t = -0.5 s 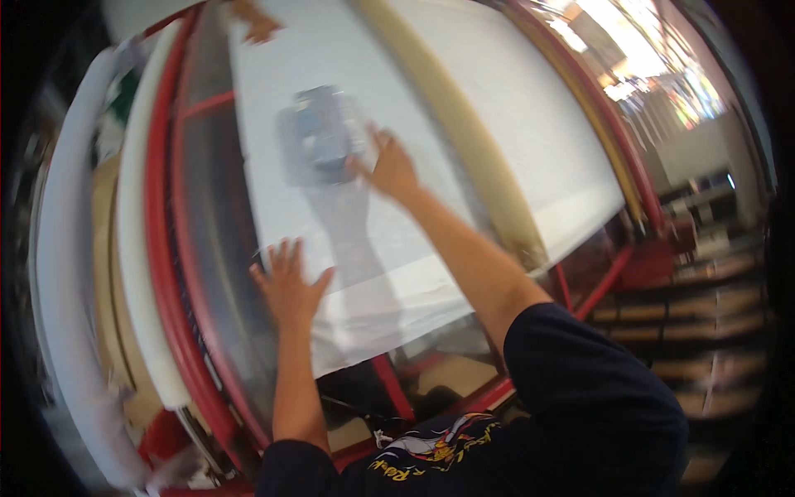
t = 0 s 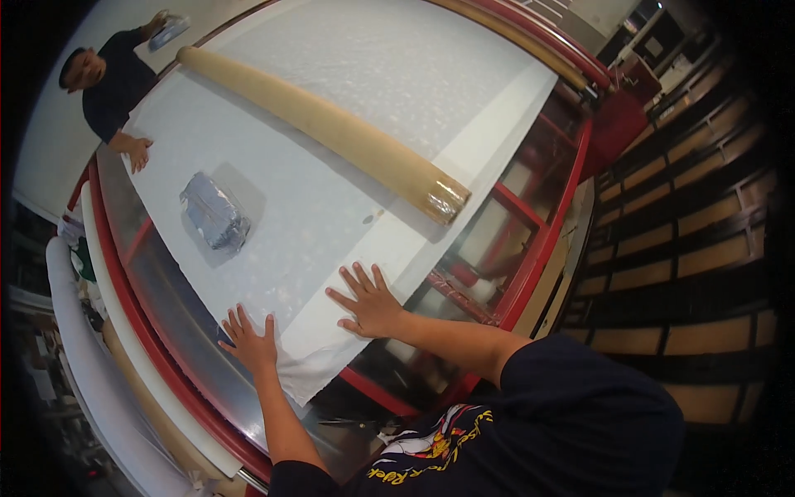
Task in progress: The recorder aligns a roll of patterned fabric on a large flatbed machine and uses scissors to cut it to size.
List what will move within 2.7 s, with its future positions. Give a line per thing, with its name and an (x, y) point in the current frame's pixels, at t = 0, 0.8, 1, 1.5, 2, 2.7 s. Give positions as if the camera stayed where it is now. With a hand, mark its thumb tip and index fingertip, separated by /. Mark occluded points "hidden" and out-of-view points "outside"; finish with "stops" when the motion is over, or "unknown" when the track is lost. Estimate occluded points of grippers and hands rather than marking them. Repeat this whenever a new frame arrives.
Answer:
left hand: (270, 317)/(237, 305) (317, 320)/(290, 300) (307, 331)/(278, 314) (336, 329)/(303, 320) (464, 312)/(439, 320) (493, 305)/(466, 320)
right hand: (342, 322)/(330, 289) (383, 392)/(363, 365) (457, 381)/(452, 361) (571, 320)/(581, 304) (540, 244)/(533, 231) (461, 246)/(452, 239)

